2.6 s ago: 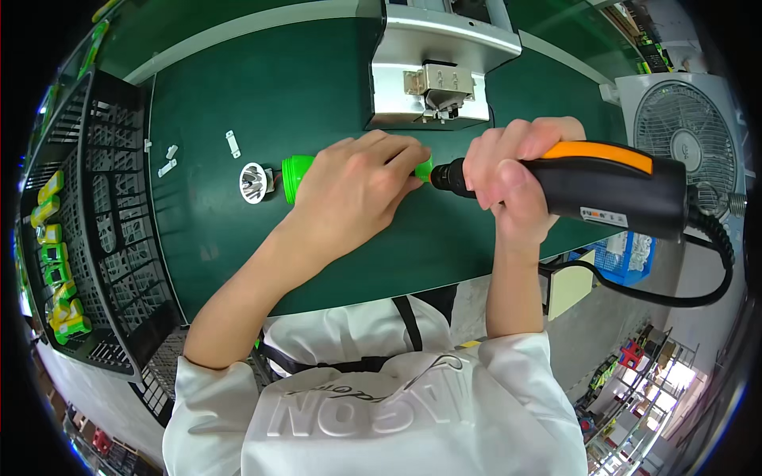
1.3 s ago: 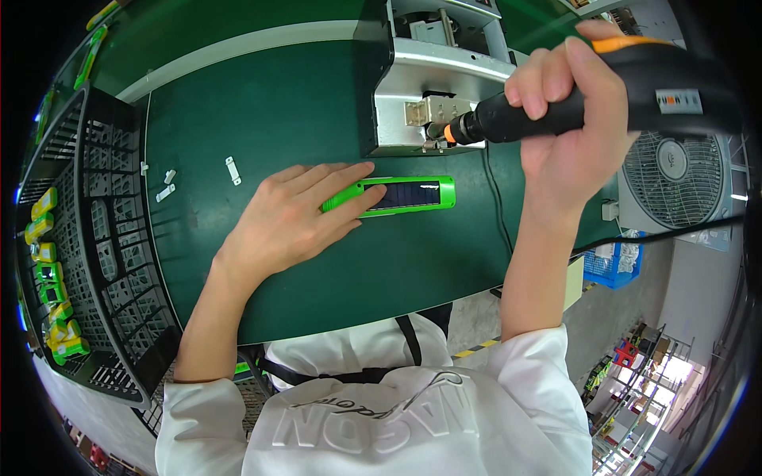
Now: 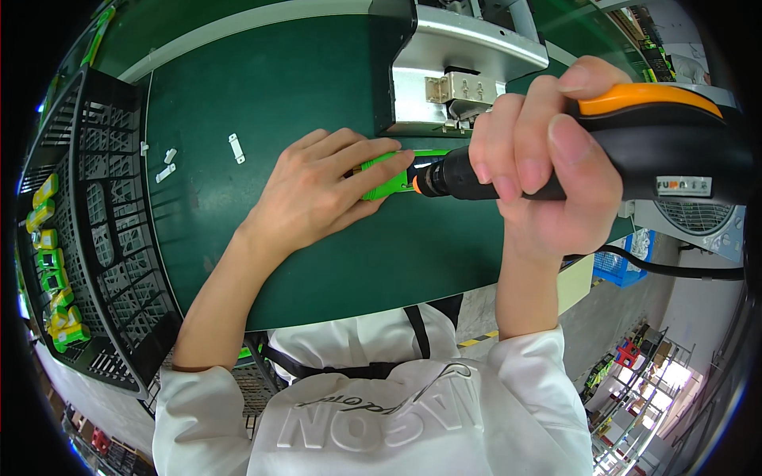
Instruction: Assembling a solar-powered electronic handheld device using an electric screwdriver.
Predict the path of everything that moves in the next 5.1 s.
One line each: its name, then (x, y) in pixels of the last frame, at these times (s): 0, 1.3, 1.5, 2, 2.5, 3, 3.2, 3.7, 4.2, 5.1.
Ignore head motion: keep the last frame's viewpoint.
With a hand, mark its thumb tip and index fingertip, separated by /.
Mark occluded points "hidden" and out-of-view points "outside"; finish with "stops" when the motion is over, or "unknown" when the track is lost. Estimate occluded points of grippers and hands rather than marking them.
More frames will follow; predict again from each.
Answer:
black and orange electric screwdriver: (595, 155) (570, 197) (575, 198) (643, 180) (644, 118) (623, 123) (603, 118) (578, 128) (534, 98) (595, 211)
green solar flashlight: (399, 173) (392, 173) (394, 172) (413, 176) (413, 176) (410, 176) (410, 176) (401, 177) (388, 176) (242, 365)
left hand: (377, 191)/(404, 158) (379, 195)/(407, 159) (380, 196)/(407, 161) (397, 198)/(404, 171) (401, 197)/(396, 160) (402, 198)/(385, 148) (403, 199)/(380, 148) (403, 196)/(382, 142) (390, 192)/(377, 125) (242, 385)/(231, 371)
right hand: (578, 138)/(570, 61) (502, 175)/(531, 145) (498, 172)/(527, 138) (695, 175)/(703, 127) (608, 66)/(612, 29) (599, 85)/(589, 36) (563, 90)/(554, 35) (454, 105)/(480, 88) (410, 108)/(428, 78) (621, 207)/(625, 178)

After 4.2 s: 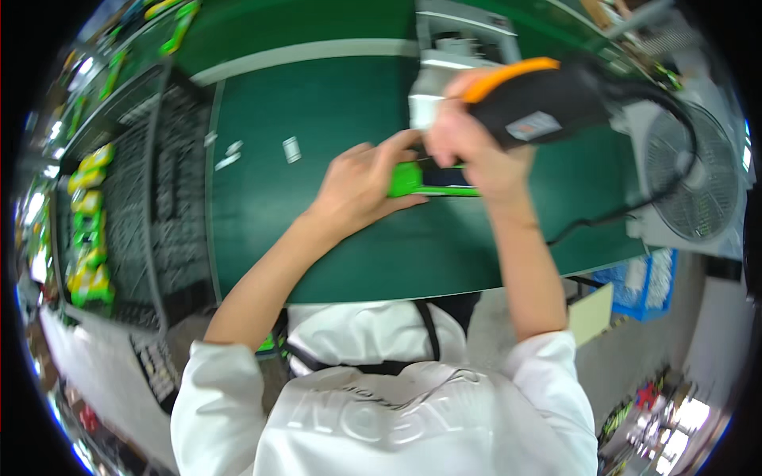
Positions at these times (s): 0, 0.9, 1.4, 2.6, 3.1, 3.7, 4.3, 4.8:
black and orange electric screwdriver: (524, 109) (597, 221) (631, 230) (645, 172) (612, 132) (608, 124) (593, 146) (580, 158)
green solar flashlight: (423, 180) (256, 353) hidden hidden hidden hidden hidden hidden
green solar flashlight: hidden hidden outside outside (389, 200) (414, 190) (415, 191) (409, 189)
left hand: (423, 196)/(417, 136) (251, 373)/(243, 356) (250, 261)/(243, 266) unknown
right hand: (440, 116)/(453, 97) (620, 216)/(622, 189) (628, 221)/(640, 198) (648, 159)/(647, 128) (573, 100)/(582, 75) (584, 100)/(577, 72) (559, 130)/(565, 103) (512, 145)/(533, 133)

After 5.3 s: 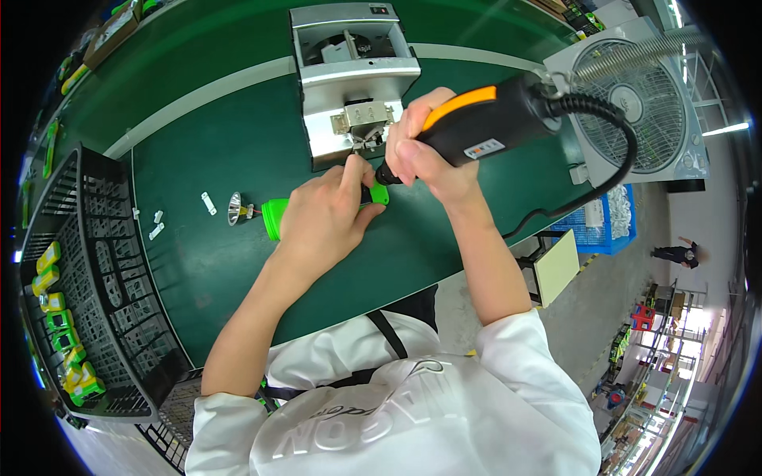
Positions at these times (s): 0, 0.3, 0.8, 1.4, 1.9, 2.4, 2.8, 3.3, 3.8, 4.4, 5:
black and orange electric screwdriver: (470, 131) (515, 133) (504, 105) (509, 126) (499, 148) (492, 168) (495, 167) (508, 121) (405, 68) (452, 124) (462, 155)
green solar flashlight: (325, 207) (333, 208) (332, 211) (331, 210) (329, 210) (327, 209) (326, 210) (343, 203) (358, 197) stops
left hand: (375, 207)/(361, 180) (379, 210)/(371, 181) (381, 210)/(374, 183) (380, 208)/(375, 187) (380, 207)/(377, 186) (379, 209)/(374, 184) (378, 208)/(375, 180) (359, 227)/(366, 192) (323, 220)/(336, 188) (335, 220)/(346, 190) (352, 218)/(352, 202)
right hand: (399, 145)/(413, 121) (495, 118)/(486, 79) (462, 86)/(458, 41) (491, 116)/(474, 75) (457, 147)/(460, 112) (421, 177)/(444, 153) (449, 176)/(461, 131) (483, 94)/(481, 48) (386, 12)/(380, 5) (411, 131)/(392, 81) (479, 144)/(454, 90)

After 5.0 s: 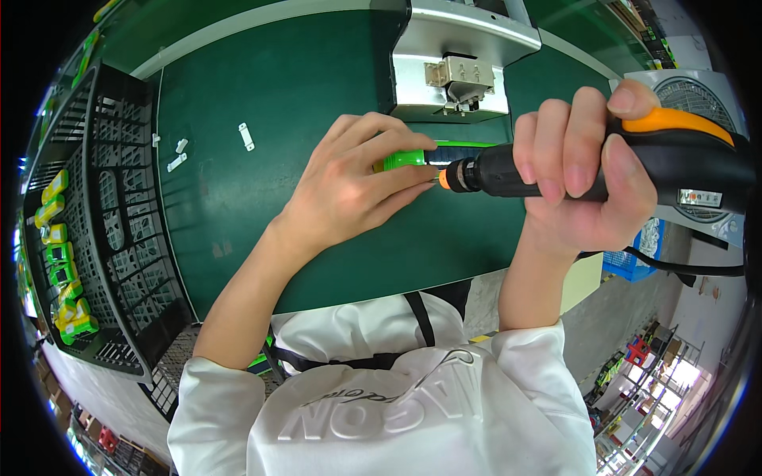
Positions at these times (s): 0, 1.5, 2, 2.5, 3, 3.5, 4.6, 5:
black and orange electric screwdriver: (607, 167) (595, 185) (576, 178) (567, 191) (630, 138) (629, 97) (587, 68) (594, 76)
green solar flashlight: (423, 157) (424, 162) (417, 161) (422, 162) (430, 172) (424, 172) (430, 166) (431, 168)
left hand: (418, 185)/(424, 168) (418, 181)/(423, 152) (402, 180)/(416, 152) (416, 185)/(423, 157) (417, 190)/(419, 164) (412, 189)/(412, 166) (419, 186)/(414, 133) (418, 188)/(408, 137)
right hand: (626, 161)/(623, 94) (599, 177)/(610, 115) (544, 165)/(555, 117) (497, 175)/(537, 142) (665, 122)/(673, 75) (613, 50)/(618, 15) (553, 43)/outside (555, 54)/(537, 5)

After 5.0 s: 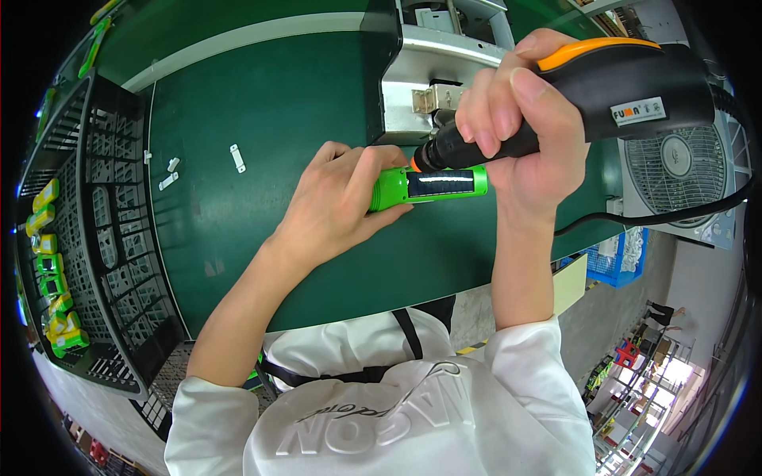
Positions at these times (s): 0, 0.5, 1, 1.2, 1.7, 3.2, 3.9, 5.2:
black and orange electric screwdriver: (571, 105) (566, 109) (568, 117) (569, 129) (554, 115) (573, 189) (622, 219) (631, 150)
green solar flashlight: (413, 187) (408, 187) (409, 189) (409, 187) (408, 188) (259, 414) stops
left hand: (402, 209)/(392, 160) (401, 208)/(385, 165) (402, 208)/(388, 164) (400, 204)/(387, 164) (401, 208)/(391, 149) (257, 422)/(243, 408) (79, 386)/(66, 374) unknown
right hand: (535, 85)/(520, 36) (504, 92)/(497, 51) (489, 108)/(490, 71) (471, 116)/(479, 77) (455, 109)/(475, 87) (613, 183)/(612, 166) (612, 215)/(618, 188) (631, 131)/(630, 93)

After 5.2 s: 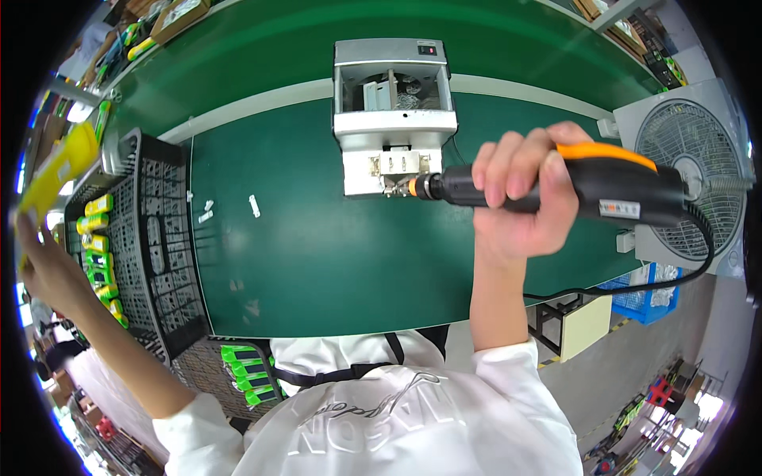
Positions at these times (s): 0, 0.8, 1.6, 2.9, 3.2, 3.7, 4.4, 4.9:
black and orange electric screwdriver: (560, 187) (512, 163) (478, 102) (498, 175) (484, 197) (482, 201) (498, 212) (456, 108)
green solar flashlight: (54, 178) (354, 230) stops
left hand: (33, 213)/(35, 204) (377, 239)/(407, 205) (398, 244)/(395, 216) (395, 246)/(388, 222) (394, 245)/(388, 222) (397, 242)/(388, 218) (397, 243)/(392, 219) (397, 238)/(399, 210)
right hand: (554, 167)/(560, 120) (441, 133)/(458, 94) (451, 83)/(432, 53) (448, 174)/(455, 143) (426, 195)/(445, 175) (422, 198)/(440, 175) (469, 182)/(491, 138) (428, 98)/(405, 68)

